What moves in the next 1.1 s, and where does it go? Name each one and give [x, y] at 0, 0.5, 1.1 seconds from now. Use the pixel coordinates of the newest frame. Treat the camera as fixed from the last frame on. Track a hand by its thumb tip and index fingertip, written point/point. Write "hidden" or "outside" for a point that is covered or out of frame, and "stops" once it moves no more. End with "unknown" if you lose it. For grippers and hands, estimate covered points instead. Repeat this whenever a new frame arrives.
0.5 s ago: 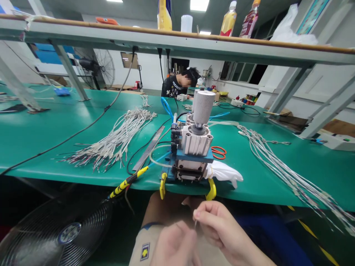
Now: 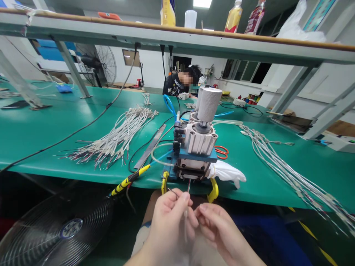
short grey-white cable: [186, 211] [184, 203] [182, 203]
left hand: [192, 189]/[190, 205] [185, 176]/[187, 188] [184, 174]/[186, 186]
right hand: [199, 206]/[197, 220] [197, 233]/[203, 249] [197, 233]/[200, 247]

